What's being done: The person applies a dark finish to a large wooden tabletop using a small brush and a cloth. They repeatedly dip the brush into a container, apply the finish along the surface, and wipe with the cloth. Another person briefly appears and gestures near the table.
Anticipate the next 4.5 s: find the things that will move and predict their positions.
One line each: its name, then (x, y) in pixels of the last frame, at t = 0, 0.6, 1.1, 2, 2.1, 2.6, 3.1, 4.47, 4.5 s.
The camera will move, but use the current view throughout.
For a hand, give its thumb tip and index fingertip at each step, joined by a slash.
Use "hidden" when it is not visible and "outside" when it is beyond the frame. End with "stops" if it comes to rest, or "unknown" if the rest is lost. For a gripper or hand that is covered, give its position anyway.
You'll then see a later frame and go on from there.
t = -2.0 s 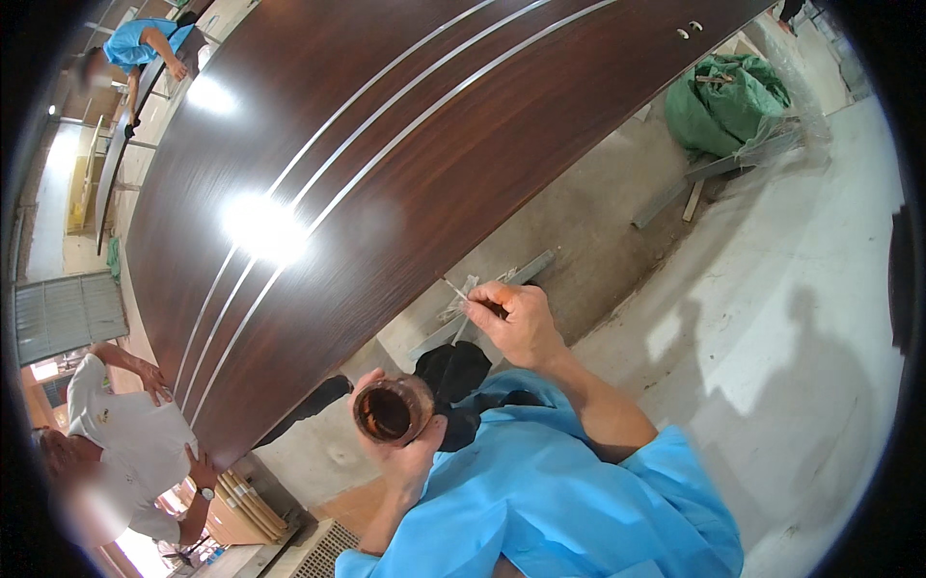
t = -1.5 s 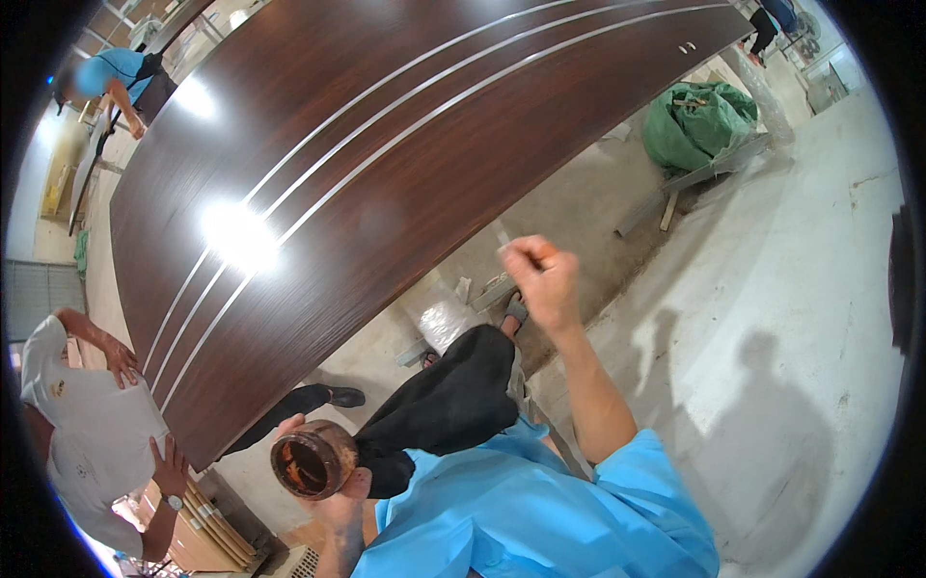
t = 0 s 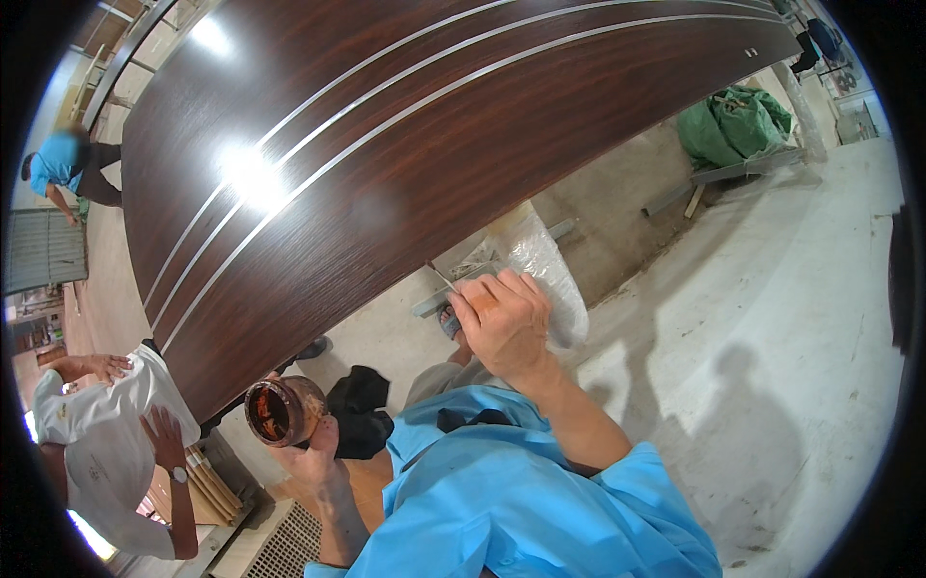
jar of dark brown stain: (284, 410) (306, 436) (332, 427) (281, 464) (282, 462) (280, 460) (277, 462) (286, 460) (287, 459)
small thin brush: (450, 288) (570, 251) (627, 228) (384, 371) (408, 357) (384, 359) (357, 380) (339, 382) (331, 390)
black cloth: (357, 412) (379, 430) (432, 401) (330, 457) (327, 456) (329, 449) (308, 456) (320, 448) (320, 447)
left hand: (327, 418)/(260, 387) (349, 443)/(293, 407) (374, 434)/(306, 396) (312, 474)/(271, 435) (312, 475)/(271, 437) (308, 471)/(267, 438) (304, 470)/(265, 442) (311, 466)/(274, 443) (311, 465)/(274, 442)
right hand: (467, 292)/(471, 287) (577, 264)/(579, 264) (620, 237)/(623, 238) (394, 369)/(400, 368) (405, 364)/(412, 365) (372, 376)/(376, 376) (348, 384)/(353, 382) (340, 384)/(342, 382) (334, 387)/(336, 385)

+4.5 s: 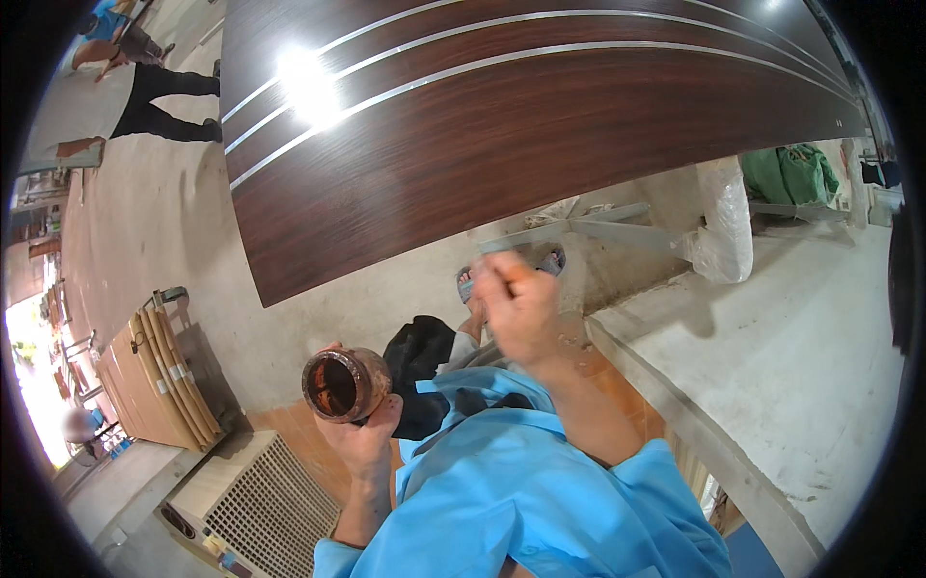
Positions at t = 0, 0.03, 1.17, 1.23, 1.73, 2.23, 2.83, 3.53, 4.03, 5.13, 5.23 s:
jar of dark brown stain: (344, 384) (347, 383) (351, 388) (352, 389) (353, 392) (344, 375) (632, 272) (808, 219) (821, 200) (853, 133) (854, 134)
small thin brush: (486, 263) (467, 274) (406, 273) (384, 274) (342, 288) hidden hidden hidden hidden (860, 139) (863, 140)
black cloth: (417, 370) (416, 368) (401, 369) (403, 366) (400, 374) (418, 369) (658, 308) (810, 265) (815, 212) (860, 167) (861, 161)
left hand: (395, 399)/(325, 352) (396, 397)/(326, 350) (396, 389)/(334, 364) (394, 389)/(335, 366) (392, 390)/(333, 371) (391, 371)/(327, 337) (664, 306)/(625, 230) (809, 242)/(811, 188) (823, 222)/(814, 170) (860, 147)/(846, 116) (861, 148)/(845, 118)
right hand: (492, 264)/(488, 264) (479, 268)/(476, 268) (395, 281)/(403, 281) (379, 286)/(387, 285) (339, 302)/(347, 299) (419, 348)/(420, 359) (623, 260)/(611, 270) (804, 264)/(796, 272) (820, 218)/(814, 226) (869, 131)/(864, 130) (865, 127)/(860, 125)

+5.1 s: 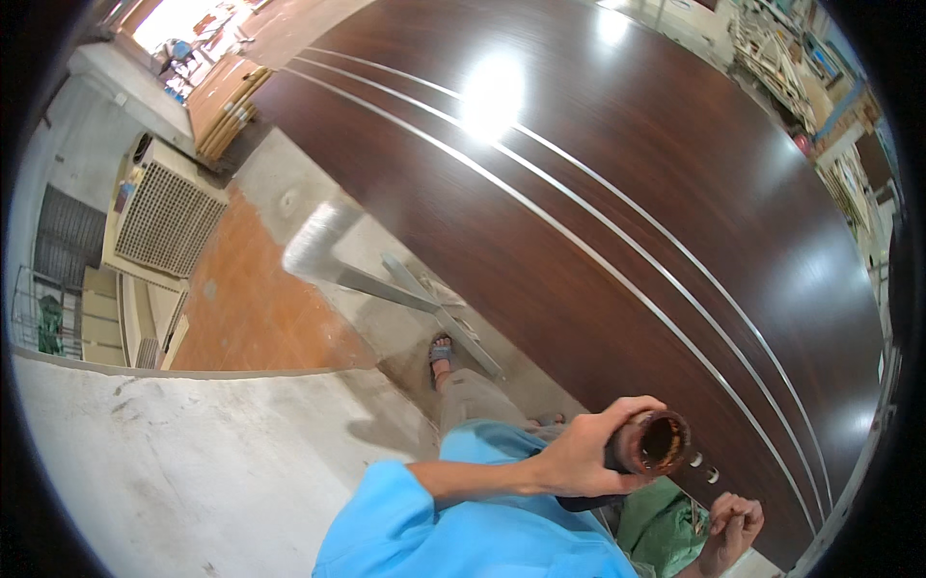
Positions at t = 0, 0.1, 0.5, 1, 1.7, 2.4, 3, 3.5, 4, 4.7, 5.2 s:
jar of dark brown stain: (650, 444) (667, 460) (702, 484) (671, 502) (593, 529) (561, 494) (525, 440) (527, 441) (532, 447) (547, 455) (527, 441)
small thin brush: (705, 509) (706, 513) (713, 530) (722, 556) outside (595, 545) (641, 488) (643, 488) (666, 506) (668, 506) (648, 491)
black cloth: (590, 494) (622, 505) (661, 511) (605, 542) (533, 550) (514, 529) (496, 491) (499, 491) (503, 495) (516, 502) (501, 491)
left hand: (644, 482)/(661, 402) (660, 497)/(675, 419) (692, 518)/(709, 440) (651, 533)/(696, 455) (572, 548)/(629, 496) (551, 520)/(592, 466) (523, 472)/(548, 413) (525, 475)/(548, 413) (526, 477)/(554, 420) (538, 485)/(570, 428) (524, 474)/(551, 413)
right hand: (741, 513)/(733, 507) (746, 509)/(742, 499) (770, 495)/(764, 490) (718, 566)/(737, 558) outside (588, 550)/(592, 547) (633, 494)/(635, 491) (637, 494)/(638, 489) (659, 508)/(658, 505) (660, 511)/(662, 509) (641, 492)/(641, 491)

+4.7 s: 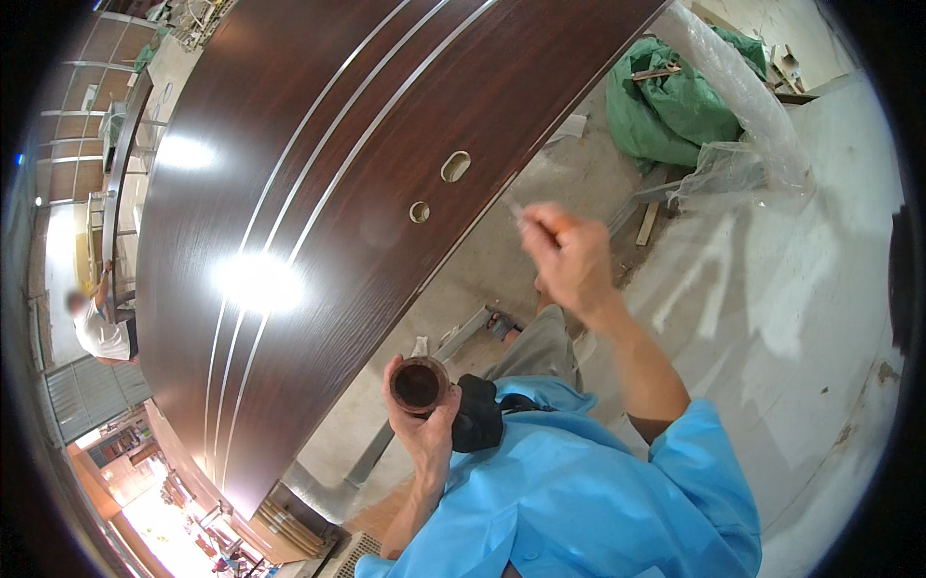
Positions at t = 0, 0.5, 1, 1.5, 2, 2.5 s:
jar of dark brown stain: (418, 386) (404, 403) (369, 437) (358, 453) stops
small thin brush: (519, 214) (487, 253) (415, 348) (395, 370) (409, 340) (392, 379)
black cloth: (476, 413) (461, 427) (424, 453) (416, 466) stops
left hand: (456, 392)/(397, 359) (441, 406)/(383, 376) (398, 435)/(349, 418) (388, 451)/(342, 437) stops
right hand: (524, 227)/(525, 221) (483, 267)/(488, 262) (421, 345)/(427, 339) (402, 371)/(408, 365) (416, 352)/(422, 351) (393, 379)/(401, 372)

